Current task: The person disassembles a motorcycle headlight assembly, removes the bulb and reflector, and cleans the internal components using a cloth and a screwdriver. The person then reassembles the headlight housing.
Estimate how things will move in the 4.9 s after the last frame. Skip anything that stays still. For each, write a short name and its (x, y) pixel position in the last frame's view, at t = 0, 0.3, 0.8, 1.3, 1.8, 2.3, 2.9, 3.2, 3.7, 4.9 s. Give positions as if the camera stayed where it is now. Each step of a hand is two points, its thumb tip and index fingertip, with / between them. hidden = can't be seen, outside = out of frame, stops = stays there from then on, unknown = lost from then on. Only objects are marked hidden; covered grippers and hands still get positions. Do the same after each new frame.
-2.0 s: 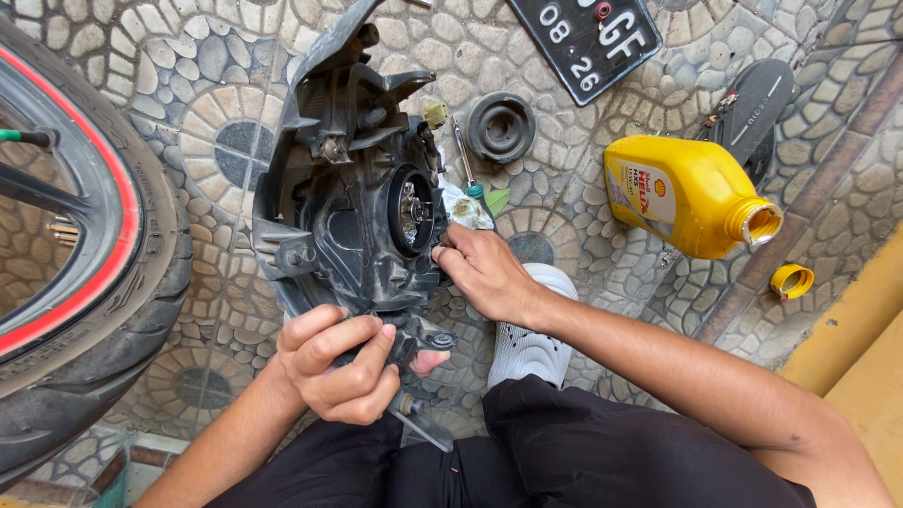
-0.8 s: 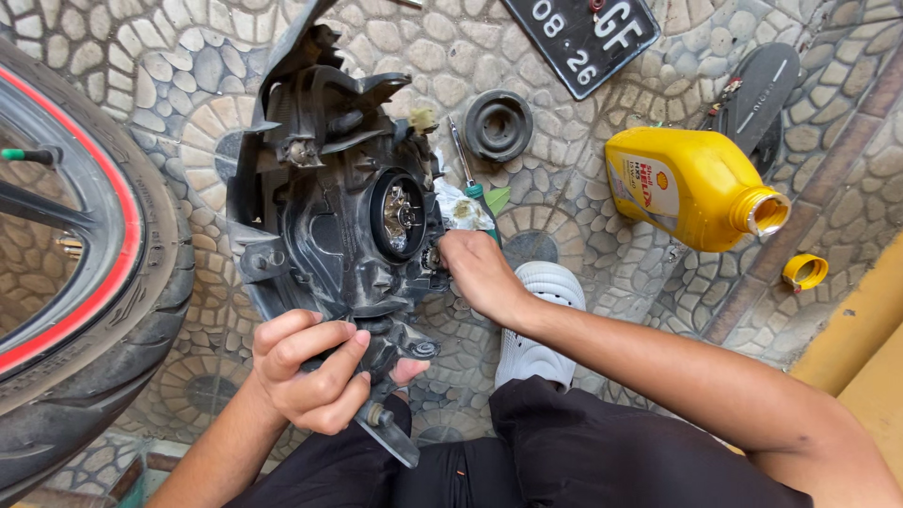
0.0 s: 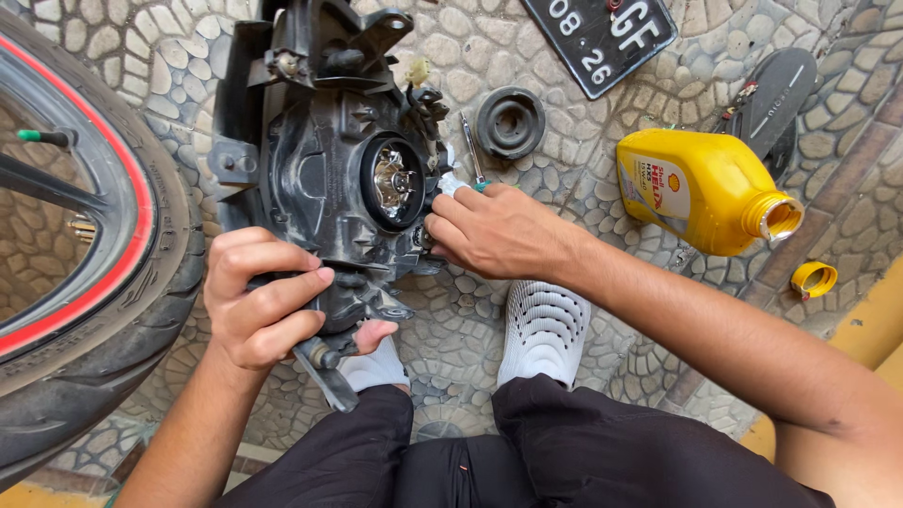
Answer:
black motorcycle headlight assembly: (327, 176) (338, 175) (349, 185) (395, 209) (408, 223) (410, 223) (407, 225) (408, 225) (409, 226) (367, 209)
headlight bulb with metal base: (394, 179) (401, 184) (406, 196) hidden hidden hidden hidden hidden hidden hidden
left hand: (383, 323)/(317, 317) (398, 319)/(327, 316) (409, 333)/(346, 333) (436, 343)/(417, 360) (444, 350)/(429, 370) (453, 347)/(441, 371) (456, 348)/(436, 369) (455, 355)/(435, 368) (460, 358)/(436, 367) (426, 340)/(412, 367)
right hand: (441, 252)/(436, 223) (436, 243)/(445, 223) (445, 265)/(445, 239) (467, 247)/(478, 264) (467, 263)/(481, 260) (468, 252)/(474, 264) (468, 252)/(477, 260) (464, 261)/(467, 251) (464, 256)/(468, 254) (477, 222)/(499, 207)

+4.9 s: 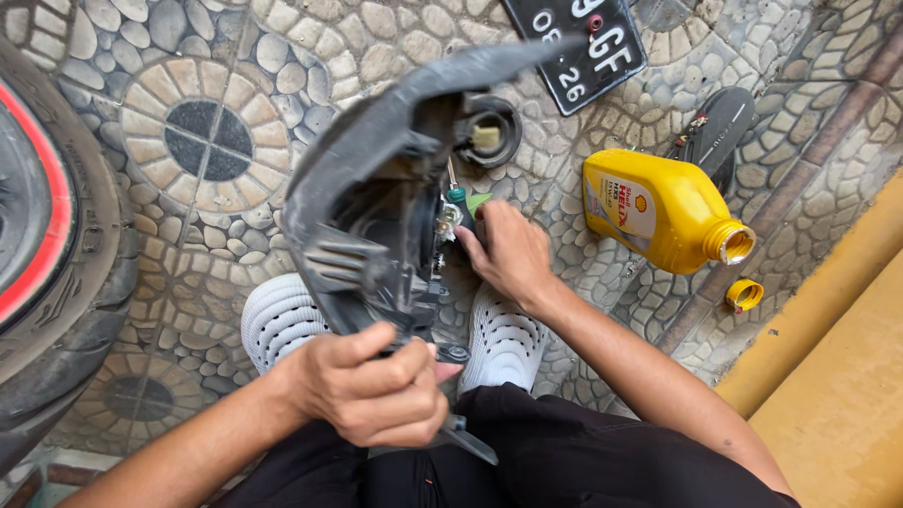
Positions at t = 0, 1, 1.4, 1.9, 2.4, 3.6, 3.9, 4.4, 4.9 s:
black motorcycle headlight assembly: (381, 219) (341, 314) (457, 276) (516, 258) (592, 269) (513, 245) (525, 231) (522, 243) (427, 284)
left hand: (439, 361)/(428, 391) (377, 336)/(237, 267) (627, 221)/(585, 121) (712, 247)/(771, 62) (710, 265)/(862, 58) (701, 244)/(706, 124) (726, 229)/(743, 110) (761, 219)/(753, 82) (598, 364)/(658, 152)
right hand: (463, 235)/(485, 221) (485, 279)/(473, 253) (536, 257)/(522, 252) (577, 244)/(572, 216) (620, 205)/(593, 182) (579, 223)/(535, 205) (587, 213)/(546, 193) (583, 249)/(554, 241) (535, 273)/(517, 269)

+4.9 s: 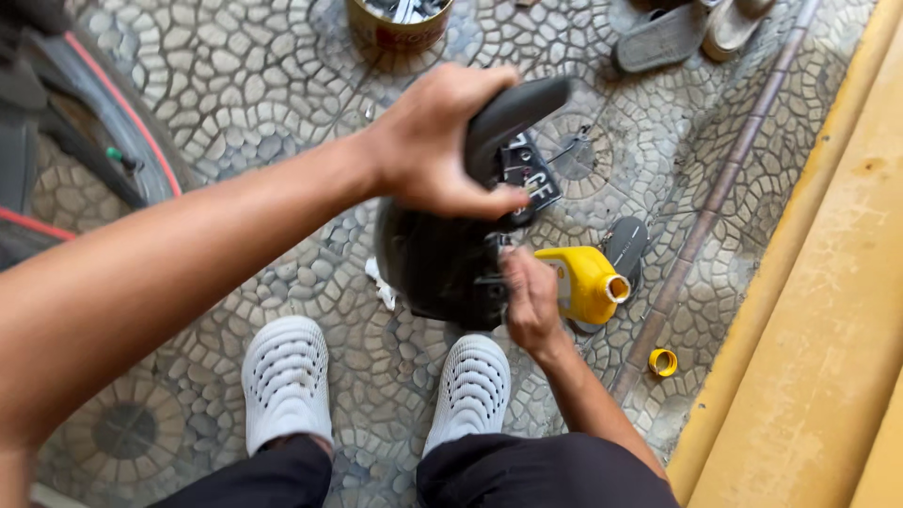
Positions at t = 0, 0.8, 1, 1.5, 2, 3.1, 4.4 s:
black motorcycle headlight assembly: (451, 233) (406, 208) (409, 215) (425, 222) (404, 200) (389, 219) (392, 203)
headlight bulb with metal base: hidden (469, 238) (472, 242) (484, 249) (458, 228) hidden (423, 223)
left hand: (519, 200)/(516, 118) (452, 374)/(372, 316) (454, 389)/(365, 327) (458, 360)/(379, 280) (438, 331)/(379, 281) (406, 323)/(390, 314) (378, 305)/(374, 288)
right hand: (512, 260)/(503, 270) (473, 345)/(478, 302) (468, 357)/(477, 310) (470, 368)/(478, 317) (459, 318)/(462, 287) (400, 280)/(400, 304) (412, 245)/(414, 253)

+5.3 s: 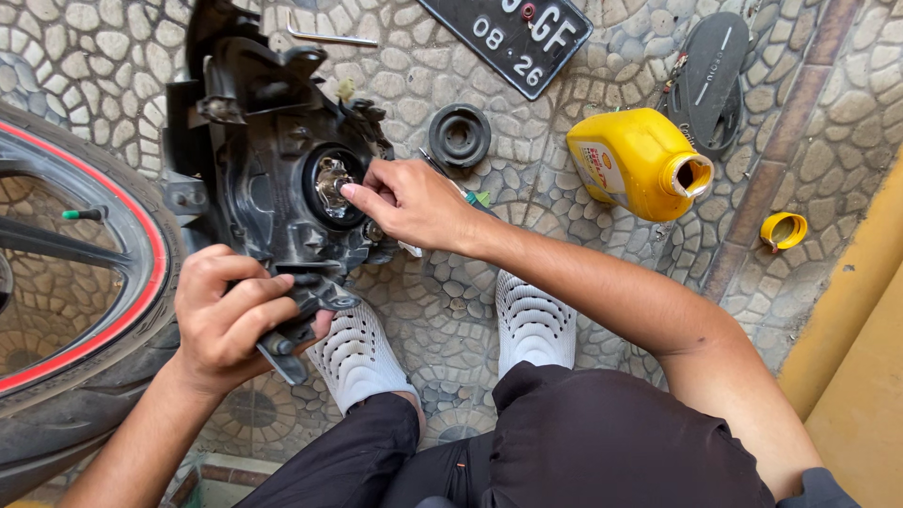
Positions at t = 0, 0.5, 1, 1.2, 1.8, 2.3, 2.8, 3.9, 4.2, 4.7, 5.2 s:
black motorcycle headlight assembly: (279, 176) (276, 177) (282, 178) (283, 180) (300, 183) (299, 180) (286, 173) (264, 168) (259, 177) (295, 189) (303, 196)
crumpled white cloth: (411, 248) (411, 248) (411, 248) (411, 248) (411, 248) (411, 248) (411, 248) (408, 209) (374, 217) (388, 230) (389, 238)
headlight bulb with metal base: (332, 185) (331, 186) (333, 188) (339, 187) (351, 193) (350, 192) (343, 184) (321, 173) (318, 179) (352, 192) (356, 202)
left hand: (324, 306)/(292, 304) (327, 307)/(292, 307) (330, 311)/(291, 312) (330, 307)/(298, 307) (343, 317)/(318, 312) (336, 315)/(313, 308) (332, 303)/(299, 297) (320, 290)/(276, 285) (319, 297)/(277, 290) (358, 312)/(336, 299) (362, 315)/(349, 312)
right hand: (350, 193)/(376, 201) (336, 184)/(362, 191) (351, 185)/(364, 199) (364, 183)/(366, 198) (356, 198)/(378, 207) (360, 195)/(380, 201) (389, 216)/(394, 217) (438, 220)/(439, 210) (406, 227)/(399, 208) (394, 228)/(414, 244) (399, 236)/(420, 248)

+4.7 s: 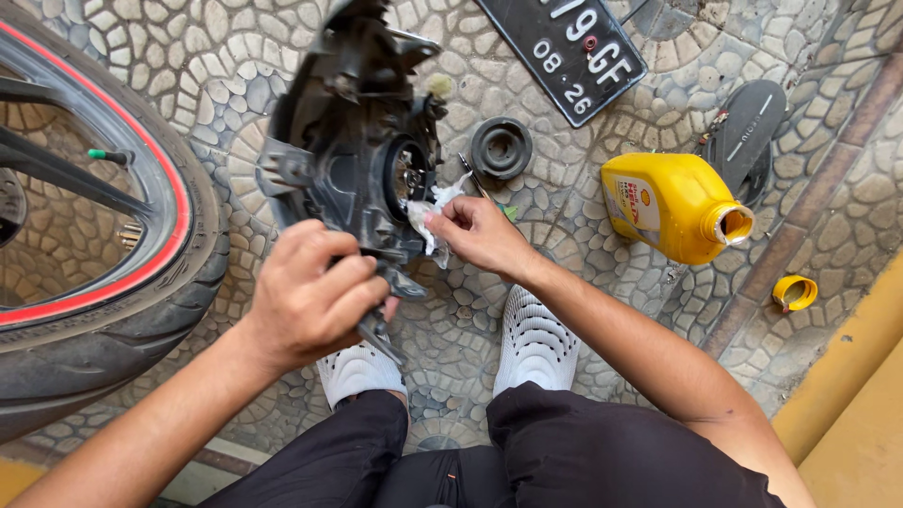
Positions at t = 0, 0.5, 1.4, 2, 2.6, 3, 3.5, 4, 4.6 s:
black motorcycle headlight assembly: (353, 162) (358, 171) (343, 160) (340, 153) (337, 154) (337, 155) (340, 172) (339, 183) (323, 174)
crumpled white cloth: (430, 219) (426, 226) (416, 221) (414, 215) (431, 211) (448, 198) (430, 197) stops
headlight bulb with metal base: (408, 175) (409, 185) (399, 176) (396, 171) (390, 170) (392, 175) (393, 185) (396, 198) (381, 193)
left hand: (395, 296)/(377, 280) (397, 300)/(387, 295) (390, 298)/(366, 285) (389, 297)/(365, 287) (366, 286)/(343, 273) (365, 292)/(343, 278) (364, 305)/(342, 298) (358, 322)/(345, 314) (356, 321)/(334, 313)
right hand: (425, 218)/(440, 237) (427, 227)/(445, 242) (421, 219)/(441, 230) (418, 213)/(434, 227) (440, 209)/(454, 218) (451, 201)/(454, 189) (413, 173)/(403, 161) (408, 172)/(399, 149) (401, 174)/(396, 158)

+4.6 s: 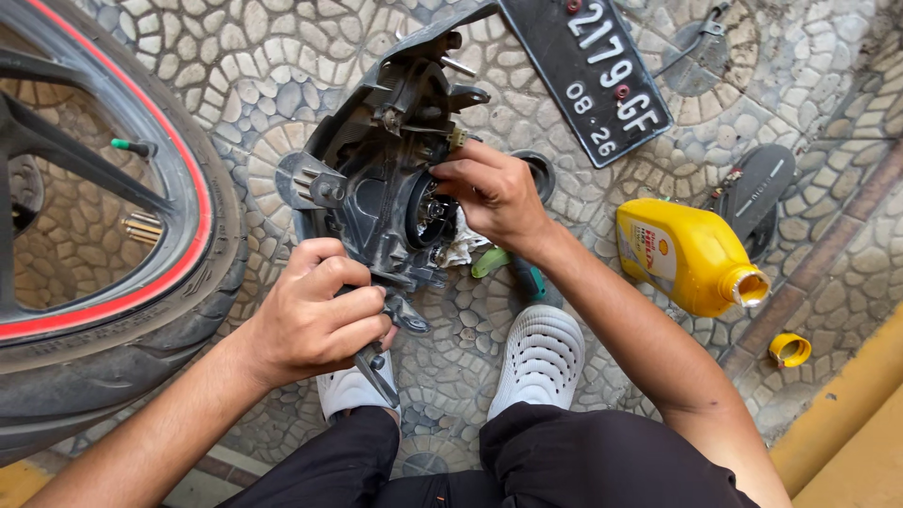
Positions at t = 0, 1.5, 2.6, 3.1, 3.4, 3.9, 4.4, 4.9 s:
black motorcycle headlight assembly: (378, 183) (370, 174) (379, 176) (379, 176) (370, 181) (367, 185) (368, 191) (363, 200)
headlight bulb with metal base: (432, 209) (427, 194) (445, 198) (508, 219) (510, 226) (482, 271) stops
left hand: (391, 331)/(373, 322) (393, 316)/(371, 302) (387, 312)/(362, 301) (385, 313)/(365, 299) (368, 318)/(351, 304) (363, 322)/(350, 308) (368, 321)/(350, 311) (348, 327)/(343, 321)
right hand: (444, 189)/(442, 174) (448, 240)/(449, 228) (462, 214)/(470, 194) (530, 228)/(518, 210) (529, 241)/(526, 226) (494, 280)/(495, 262) (503, 279)/(498, 261) (507, 276)/(501, 262)

